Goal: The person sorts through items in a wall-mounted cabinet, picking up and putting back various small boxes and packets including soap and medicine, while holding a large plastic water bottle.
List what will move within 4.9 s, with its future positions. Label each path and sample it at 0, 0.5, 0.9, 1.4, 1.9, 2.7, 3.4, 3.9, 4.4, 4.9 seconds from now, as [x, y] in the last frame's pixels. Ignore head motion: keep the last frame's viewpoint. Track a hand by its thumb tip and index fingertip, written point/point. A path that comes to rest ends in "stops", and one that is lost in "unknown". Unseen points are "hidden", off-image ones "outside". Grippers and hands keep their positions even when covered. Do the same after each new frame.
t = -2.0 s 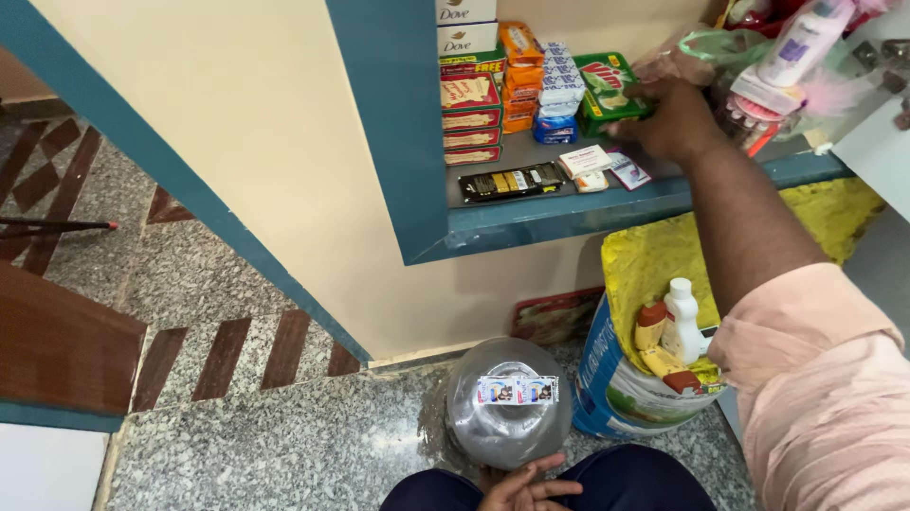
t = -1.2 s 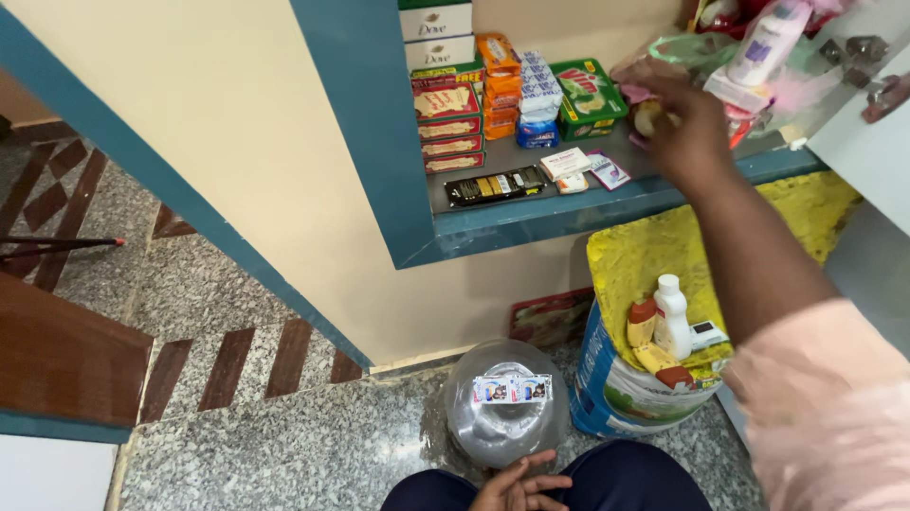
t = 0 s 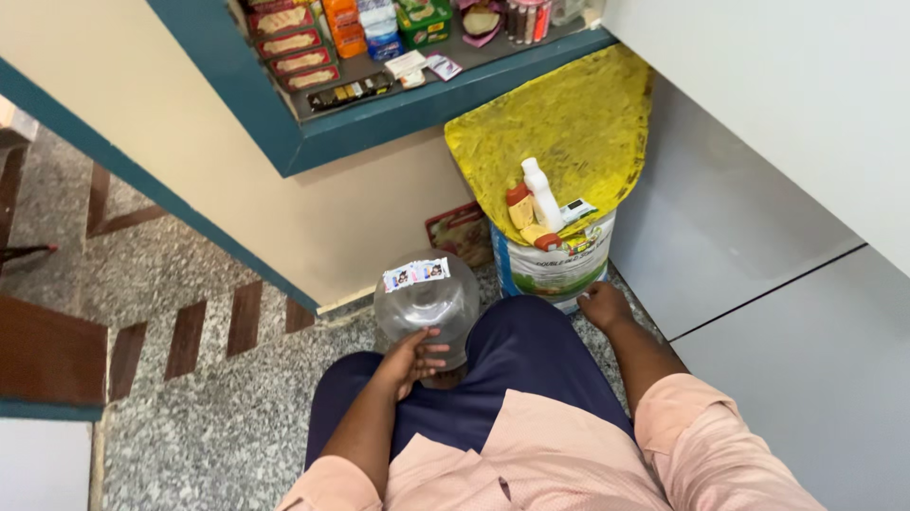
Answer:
left hand: [424, 329]/[440, 333] [420, 324]/[434, 328] [390, 299]/[391, 304] [416, 290]/[383, 260] [427, 299]/[421, 271] [419, 302]/[417, 272] [422, 302]/[419, 272] [421, 300]/[417, 276] stops
right hand: [577, 299]/[586, 292] [572, 305]/[581, 300] [569, 319]/[580, 318] [568, 338]/[573, 337] [567, 344]/[569, 343] [557, 338]/[563, 333] [565, 318]/[575, 317] [638, 288]/[648, 278] [620, 226]/[622, 197] [599, 232]/[573, 208]

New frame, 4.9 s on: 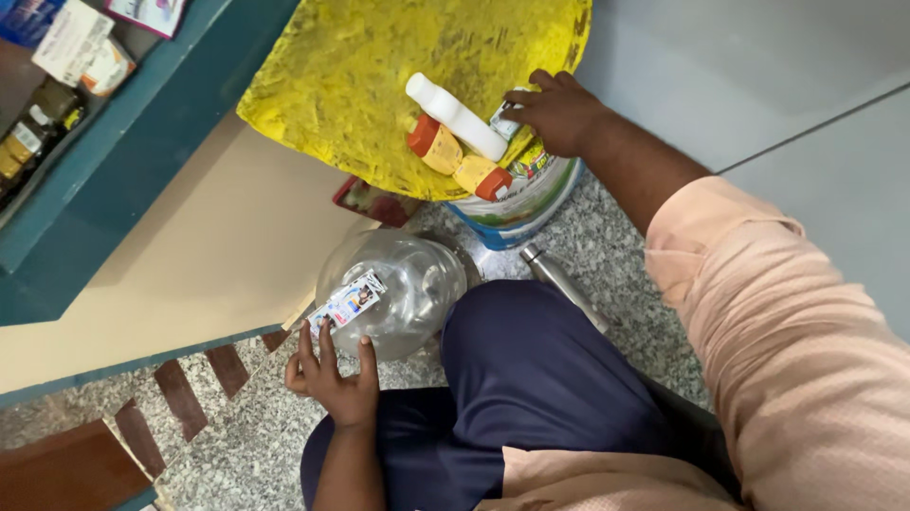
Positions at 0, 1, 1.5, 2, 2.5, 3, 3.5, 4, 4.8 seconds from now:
small green Vim soap bar: [506, 119] [562, 149] [439, 401] [407, 385] [397, 390] [374, 364] outside outside outside
left hand: [363, 341]/[329, 323] [361, 356]/[332, 334] [459, 441]/[410, 375] [417, 418]/[382, 376] [416, 404]/[386, 363] [396, 399]/[341, 340] [413, 374]/[399, 342] [445, 356]/[434, 328] [437, 357]/[428, 328]
right hand: [550, 137]/[504, 115] [584, 165]/[574, 145] [449, 380]/[439, 361] [448, 386]/[423, 343] [424, 401]/[393, 365] [408, 378]/[387, 352] outside outside outside

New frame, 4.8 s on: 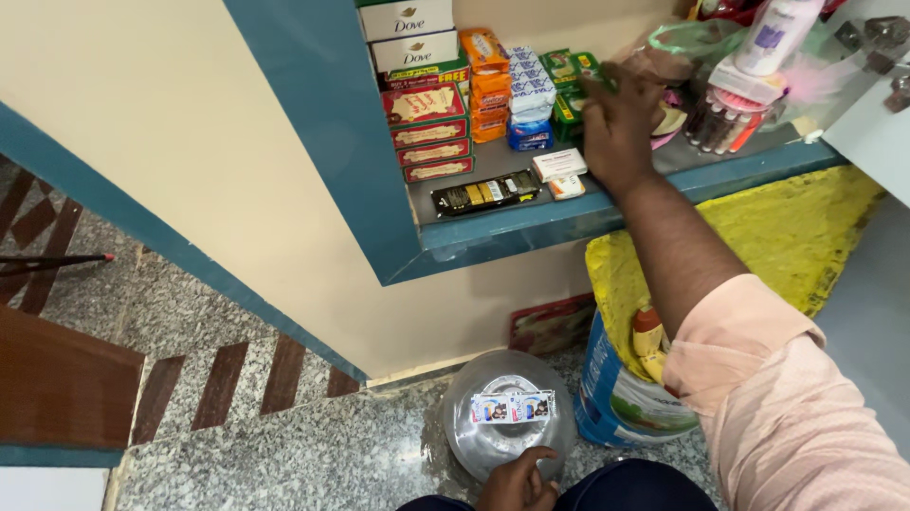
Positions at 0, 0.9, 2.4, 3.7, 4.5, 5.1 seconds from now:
purple and white sachet: [601, 175] [601, 175] [601, 175] [595, 175] [600, 91] [586, 104]
left hand: [550, 490]/[552, 457] [549, 479]/[550, 445] [532, 473]/[535, 463] stops
right hand: [589, 108]/[580, 83] [483, 264]/[478, 247] [553, 350]/[559, 333] [602, 192]/[611, 181] [637, 109]/[632, 99] [618, 131]/[605, 113]

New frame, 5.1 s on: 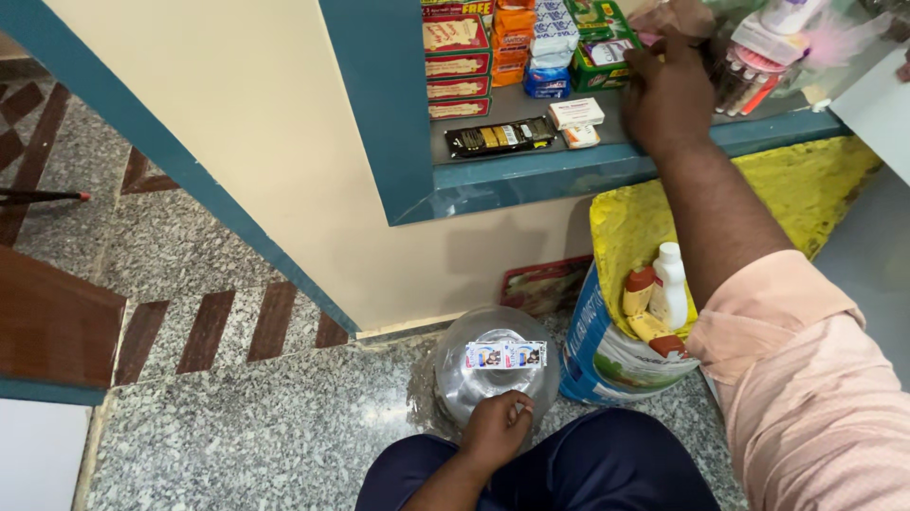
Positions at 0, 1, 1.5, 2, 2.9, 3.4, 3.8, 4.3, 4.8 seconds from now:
black and yellow sachets: [500, 136] [500, 136] [500, 136] [500, 136] [500, 136] [466, 153] [473, 146] [649, 30] [628, 25]
white and blue shampoo sachet strip: [505, 355] [505, 355] [485, 357] [492, 351] [474, 391] [478, 393] [478, 396] [481, 409] [484, 412]
left hand: [528, 414]/[530, 407] [523, 398]/[521, 390] [500, 398]/[498, 387] [497, 378]/[503, 377] [482, 363]/[486, 374] [487, 364]/[491, 377] [486, 366]/[491, 382] [489, 379]/[494, 394] [492, 384]/[497, 400]
right hand: [640, 81]/[629, 61] [544, 327]/[546, 307] [500, 381]/[495, 358] [500, 382]/[499, 362] [521, 195]/[512, 170] [478, 186]/[470, 143] [512, 166]/[500, 148] [652, 44]/[656, 23] [645, 25]/[642, 17]

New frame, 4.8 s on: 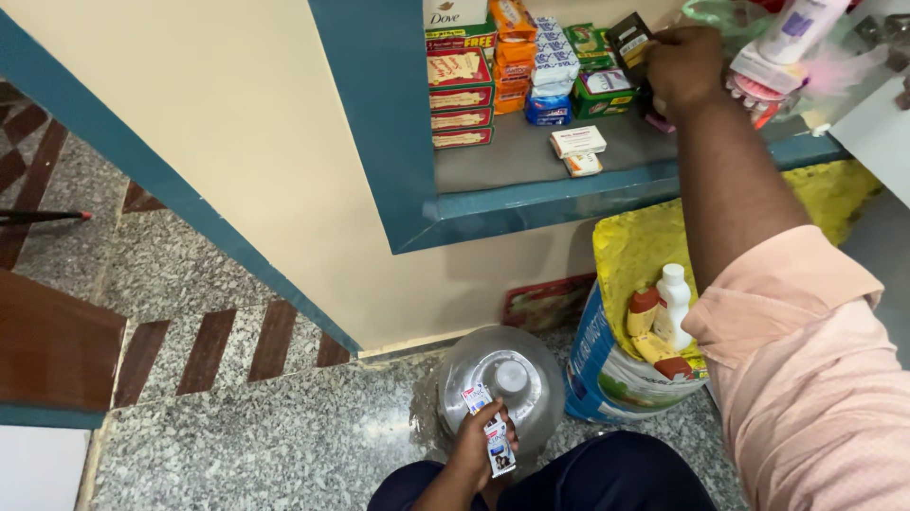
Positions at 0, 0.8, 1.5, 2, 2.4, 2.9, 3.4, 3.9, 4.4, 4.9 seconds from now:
purple and white sachet: [607, 81] [607, 81] [607, 81] [595, 80] [616, 87] [499, 172] [506, 172] stops
black and yellow sachets: [633, 47] [629, 41] [623, 50] [617, 45] [617, 45] [617, 45] [615, 51] [679, 286] outside outside
white and blue shampoo sachet strip: [491, 429] [492, 429] [493, 430] [495, 427] [494, 425] [495, 427] [491, 428] [489, 429] outside outside
left hand: [498, 400]/[503, 416] [503, 402]/[507, 417] [504, 402]/[508, 417] [505, 400]/[510, 415] [504, 398]/[508, 412] [506, 399]/[509, 414] [508, 405]/[508, 413] [508, 408]/[507, 408] [525, 492]/[518, 475] outside
right hand: [649, 46]/[646, 38] [649, 37]/[650, 32] [656, 36]/[654, 35] [607, 108]/[600, 85] [613, 95]/[609, 85] [525, 175]/[523, 161] [637, 95]/[631, 75] [748, 286]/[747, 278] outside/[620, 466] outside

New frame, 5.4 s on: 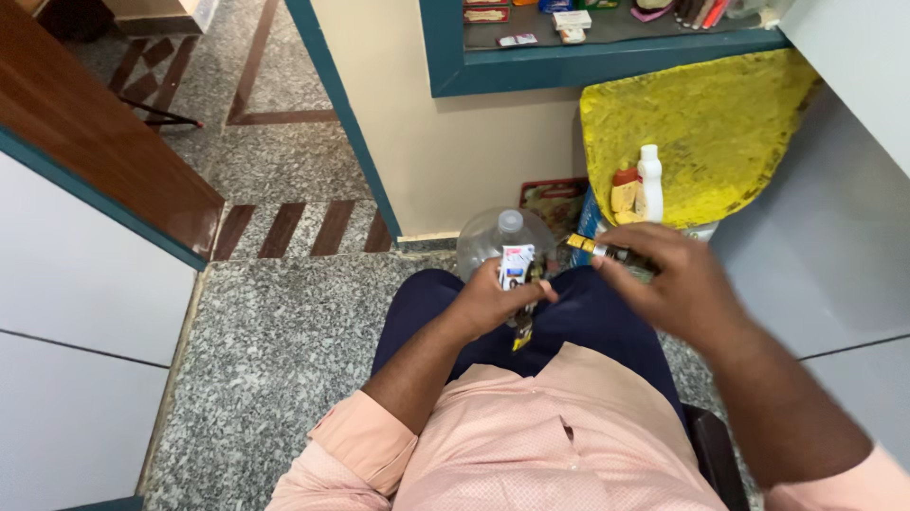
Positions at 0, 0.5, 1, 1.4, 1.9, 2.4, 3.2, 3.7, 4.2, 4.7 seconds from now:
black and yellow sachets: [594, 248] [530, 304] [531, 303] [596, 243] [523, 245] [516, 257] [524, 282] [525, 287] [525, 273] [545, 264]
white and blue shampoo sachet strip: [516, 270] [522, 277] [528, 272] [478, 260] [490, 268] [482, 250] [490, 242] [491, 246] [485, 247] [499, 266]
left hand: [546, 285]/[550, 276] [551, 299]/[557, 294] [551, 291]/[563, 281] [504, 257]/[509, 256] [507, 231]/[516, 239] [512, 246]/[515, 245] [518, 244]/[514, 256] [520, 249]/[514, 261] [515, 249]/[513, 255] [520, 244]/[523, 246]
right hand: [596, 267]/[600, 237] [565, 281]/[563, 257] [566, 274]/[568, 265] [621, 232]/[613, 235] [548, 280]/[541, 274] [540, 291]/[533, 278] [536, 296]/[529, 295] [532, 303]/[525, 305] [526, 306]/[544, 271] [546, 297]/[553, 269]

